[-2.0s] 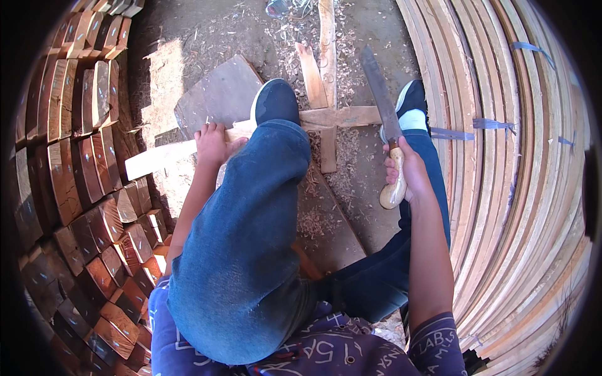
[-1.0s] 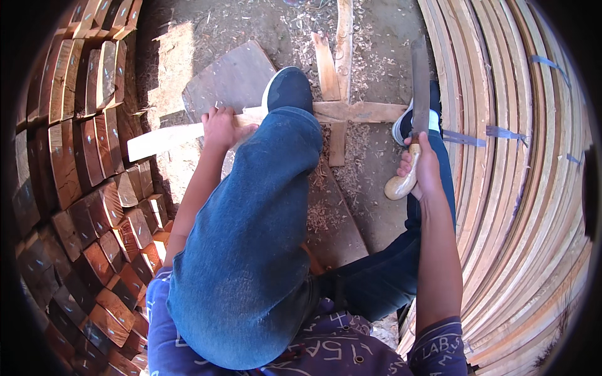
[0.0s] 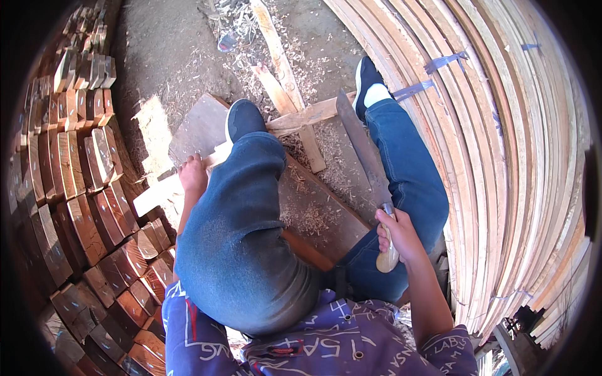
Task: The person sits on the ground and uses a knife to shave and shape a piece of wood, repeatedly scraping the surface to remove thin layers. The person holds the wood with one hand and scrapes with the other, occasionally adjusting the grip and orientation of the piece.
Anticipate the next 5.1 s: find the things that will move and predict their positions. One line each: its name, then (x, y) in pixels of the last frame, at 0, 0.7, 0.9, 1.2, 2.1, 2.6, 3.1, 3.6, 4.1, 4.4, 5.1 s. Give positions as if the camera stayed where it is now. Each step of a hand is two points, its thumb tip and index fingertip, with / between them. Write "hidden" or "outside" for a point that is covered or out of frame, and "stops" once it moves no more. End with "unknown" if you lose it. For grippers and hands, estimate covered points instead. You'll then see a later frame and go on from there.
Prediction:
long knife with wooden handle: (374, 177) (407, 211) (395, 210) (383, 222) (374, 198) (317, 120) (306, 111) (299, 108) (319, 121) (301, 99) (327, 122)
long pale wooden slat: (240, 144) (240, 144) (238, 146) (224, 145) (215, 151) (218, 152) (219, 153) (216, 155) stops
left hand: (202, 169)/(198, 157) (198, 167)/(197, 161) (198, 166)/(198, 165) (191, 163)/(195, 160) (194, 165)/(198, 157) (212, 164)/(196, 164) (216, 155)/(197, 168) (217, 156)/(199, 169) stops
right hand: (378, 211)/(380, 218) (392, 281)/(398, 272) (383, 283)/(390, 274) (377, 294)/(383, 284) (382, 273)/(385, 272) (325, 133)/(344, 143) (319, 130)/(336, 138) (316, 124)/(335, 131) (329, 132)/(348, 138) (316, 113)/(338, 124) (335, 126)/(356, 136)

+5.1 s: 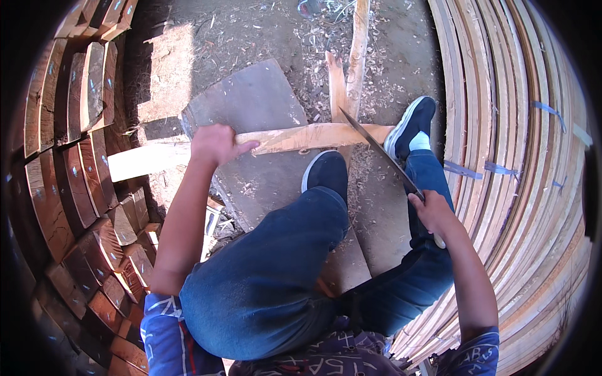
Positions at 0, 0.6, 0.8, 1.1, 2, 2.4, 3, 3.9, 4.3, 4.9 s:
long knife with wooden handle: (402, 175) (400, 169) (399, 144) (400, 166) (401, 164) (395, 176) (402, 178) (406, 165) (401, 168) (425, 149)
right hand: (413, 188)/(420, 201) (412, 187)/(421, 198) (411, 186)/(417, 200) (413, 184)/(421, 196) (413, 179)/(421, 192) (408, 195)/(416, 207) (409, 189)/(410, 208) (417, 167)/(418, 191) (414, 167)/(411, 191) (437, 158)/(426, 176)

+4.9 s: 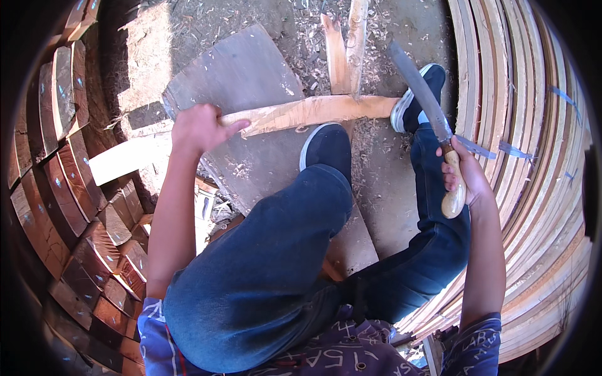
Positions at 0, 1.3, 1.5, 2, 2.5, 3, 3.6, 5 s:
long knife with wooden handle: (439, 124) (437, 126) (415, 154) (426, 136) (433, 117) (409, 145) (424, 134) (411, 148)
right hand: (452, 135)/(440, 154) (446, 138)/(433, 157) (425, 159)/(420, 183) (440, 143)/(434, 166) (436, 134)/(429, 158) (424, 143)/(422, 169) (436, 143)/(433, 168) (422, 172)/(426, 186)

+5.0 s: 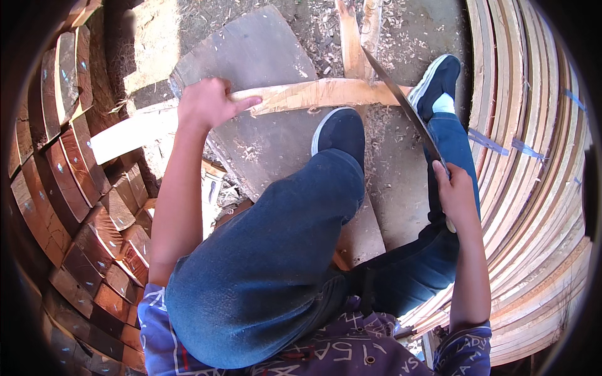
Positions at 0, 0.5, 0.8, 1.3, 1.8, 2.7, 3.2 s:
long knife with wooden handle: (425, 136) (422, 132) (414, 139) (411, 137) (420, 143) (412, 141) (426, 188)
left hand: (260, 102)/(220, 108) (260, 102)/(220, 109) (260, 103)/(221, 109) (263, 104)/(224, 106) (263, 105)/(226, 108) (263, 104)/(226, 104) (242, 102)/(222, 75)
right hand: (436, 162)/(439, 177) (433, 161)/(434, 182) (426, 159)/(429, 176) (424, 159)/(429, 176) (432, 164)/(435, 186) (421, 168)/(424, 183) (421, 228)/(415, 239)

